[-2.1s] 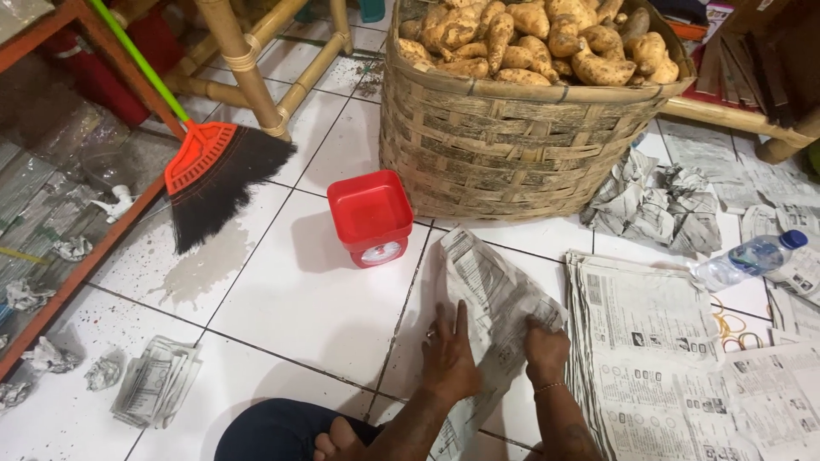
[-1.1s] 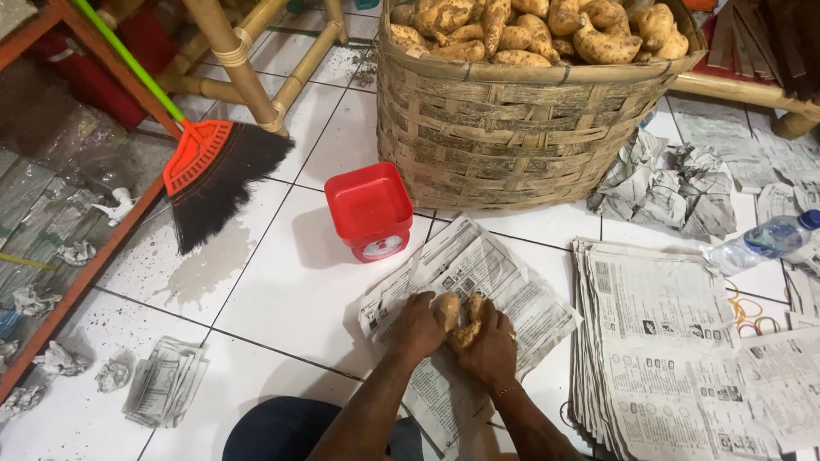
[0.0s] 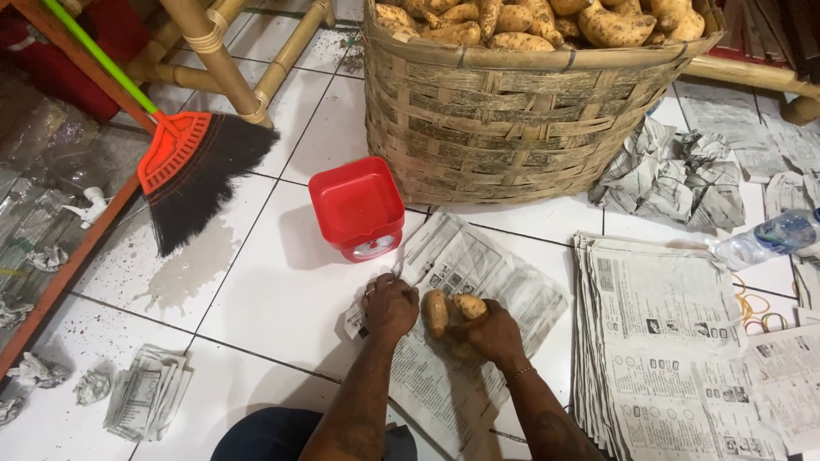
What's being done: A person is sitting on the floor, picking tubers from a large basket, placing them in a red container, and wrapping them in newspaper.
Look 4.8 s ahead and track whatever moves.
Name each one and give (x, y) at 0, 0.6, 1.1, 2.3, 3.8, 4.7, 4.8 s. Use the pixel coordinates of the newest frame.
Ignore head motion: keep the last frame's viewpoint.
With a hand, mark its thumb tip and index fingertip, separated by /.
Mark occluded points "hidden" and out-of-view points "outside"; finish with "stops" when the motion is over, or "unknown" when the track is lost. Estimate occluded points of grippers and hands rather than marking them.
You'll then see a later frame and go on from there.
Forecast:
bunch of sweet potatoes: (456, 318) (451, 311) (455, 308) (496, 314) (486, 317) (467, 315) (465, 315)
left hand: (413, 290)/(410, 292) (418, 293)/(409, 293) (442, 309)/(441, 303) (422, 299)/(417, 299) (410, 295)/(410, 291) (453, 310)/(437, 319) (451, 310)/(434, 313)
right hand: (452, 329)/(478, 306) (445, 320)/(470, 297) (435, 310)/(454, 288) (510, 312)/(492, 292) (497, 317)/(485, 301) (467, 305)/(476, 310) (463, 311)/(471, 314)

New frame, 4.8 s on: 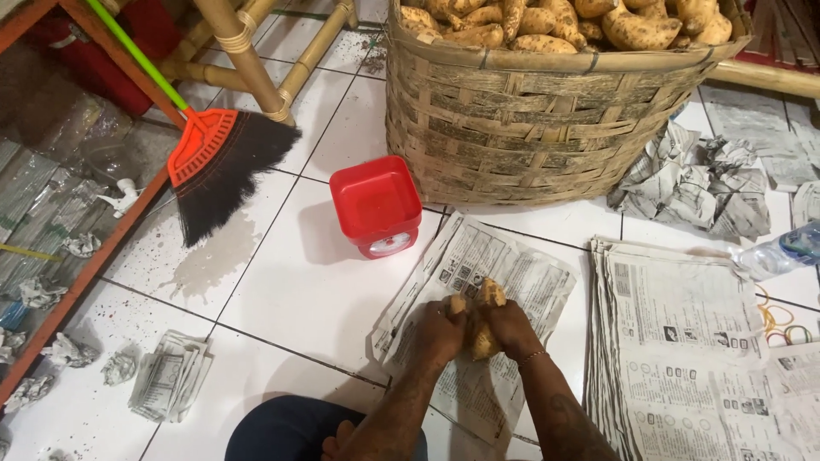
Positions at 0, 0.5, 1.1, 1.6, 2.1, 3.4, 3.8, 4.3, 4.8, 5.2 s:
bunch of sweet potatoes: (478, 316) (473, 321) (475, 324) (472, 320) (476, 320) (476, 318) (474, 310) (470, 309) (464, 304) (467, 301)
left hand: (464, 311)/(447, 313) (464, 301)/(448, 299) (462, 304)/(447, 300) (466, 311)/(445, 302) (463, 311)/(447, 302) (468, 310)/(448, 289) (465, 310)/(444, 290) (484, 330)/(466, 310) (480, 318)/(461, 312) (473, 319)/(453, 311)
right hand: (475, 312)/(484, 316) (481, 312)/(496, 309) (470, 331)/(488, 332) (472, 319)/(488, 317) (479, 310)/(495, 321) (477, 316)/(495, 304) (482, 279)/(506, 277) (479, 266)/(494, 279) (472, 289)/(482, 290) (469, 296)/(479, 291)

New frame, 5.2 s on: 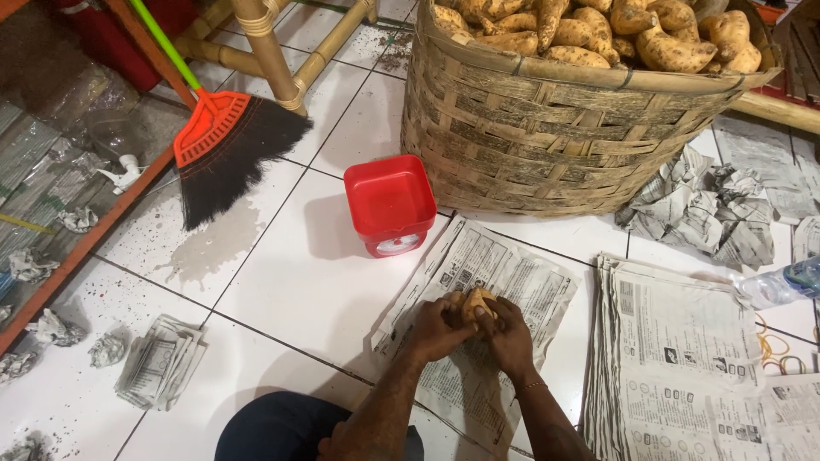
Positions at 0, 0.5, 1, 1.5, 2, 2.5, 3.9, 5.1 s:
newspaper wrapping sheet: (475, 328) (475, 328) (475, 328) (475, 328) (475, 328) (475, 328) (495, 321) (497, 323)
left hand: (480, 327)/(459, 318) (482, 324)/(464, 318) (477, 318)/(462, 323) (468, 324)/(459, 310) (466, 326)/(458, 314) (461, 318)/(456, 315) (467, 316)/(450, 305) (484, 317)/(474, 297)
right hand: (478, 304)/(486, 299) (483, 302)/(487, 302) (484, 302)/(482, 315) (482, 316)/(485, 296) (473, 320)/(476, 299) (449, 338)/(475, 299) (467, 325)/(475, 296) (487, 330)/(494, 304)

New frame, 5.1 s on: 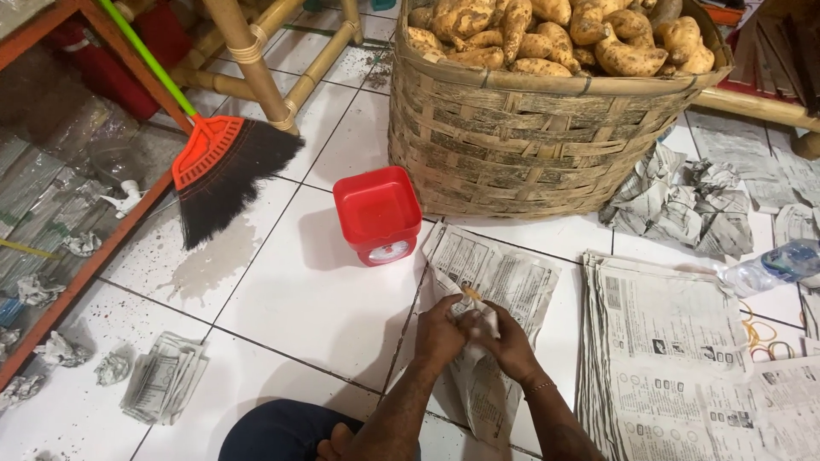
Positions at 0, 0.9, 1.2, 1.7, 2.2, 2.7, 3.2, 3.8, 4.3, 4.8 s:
left hand: (473, 317)/(464, 299) (484, 309)/(430, 289) (480, 315)/(428, 295) (475, 317)/(424, 299) (478, 321)/(426, 304) (477, 316)/(426, 307) (476, 310)/(426, 305) (474, 317)/(433, 298) (473, 303)/(435, 303) (465, 334)/(452, 323)
right hand: (478, 330)/(484, 305) (489, 312)/(484, 318) (484, 320)/(479, 332) (485, 326)/(476, 343) (481, 329)/(477, 343) (514, 307)/(541, 312) (488, 318)/(489, 328) (487, 324)/(488, 330) stops

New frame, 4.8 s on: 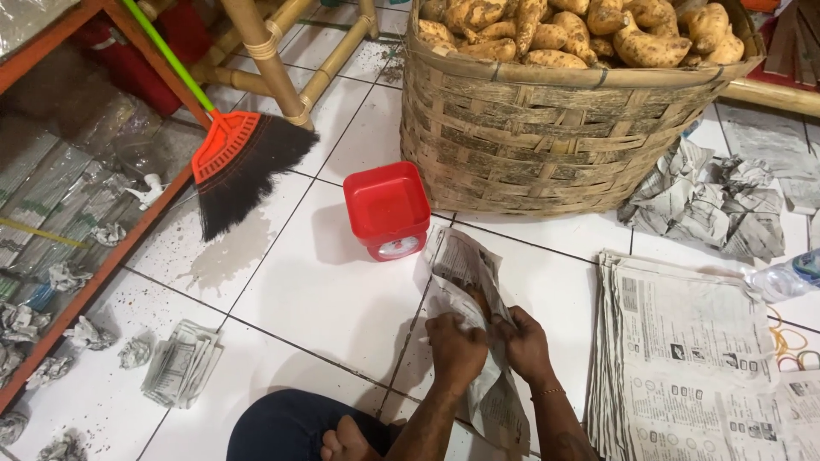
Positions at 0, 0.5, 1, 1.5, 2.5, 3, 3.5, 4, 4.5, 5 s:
left hand: (473, 333)/(461, 321) (477, 326)/(477, 318) (482, 313)/(472, 314) (478, 301)/(465, 303) (478, 330)/(480, 320) (487, 299)/(467, 308) (478, 299)/(466, 307) (469, 305)/(462, 318) stops
right hand: (498, 324)/(495, 330) (494, 333)/(492, 326) (486, 332)/(484, 315) (474, 339)/(492, 308) (485, 323)/(487, 318) (477, 334)/(480, 318) (493, 330)/(506, 317) (487, 334)/(498, 320) (483, 339)/(503, 320) (483, 339)/(501, 332)

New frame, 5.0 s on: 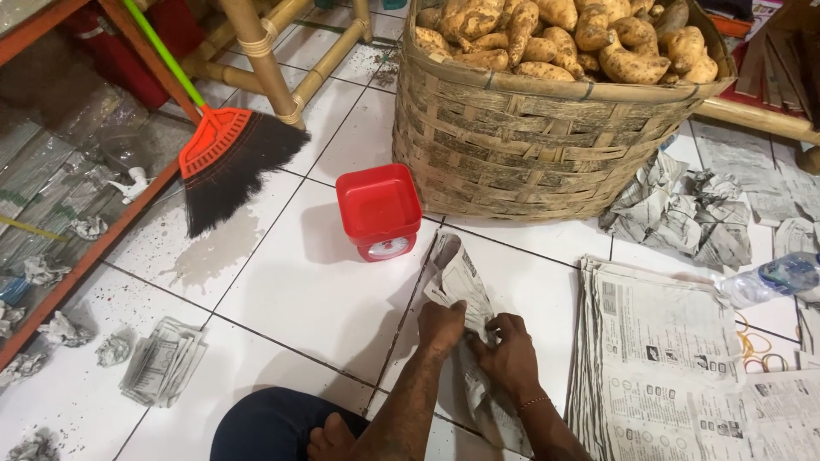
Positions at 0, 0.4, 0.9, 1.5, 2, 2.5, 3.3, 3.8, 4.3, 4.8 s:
left hand: (460, 304)/(451, 324) (454, 305)/(454, 317) (448, 300)/(441, 312) (449, 272)/(426, 280) (452, 325)/(454, 327) (473, 312)/(460, 324) (473, 318)/(476, 279) (473, 323)/(467, 319) (477, 323)/(455, 312) (475, 330)/(462, 301)
right hand: (472, 338)/(489, 332) (471, 341)/(486, 316) (476, 335)/(484, 323) (476, 333)/(483, 324) (477, 335)/(487, 326) (476, 347)/(479, 331) (477, 352)/(476, 331) (480, 354)/(475, 332) (496, 340)/(479, 334) (479, 309)/(478, 297)

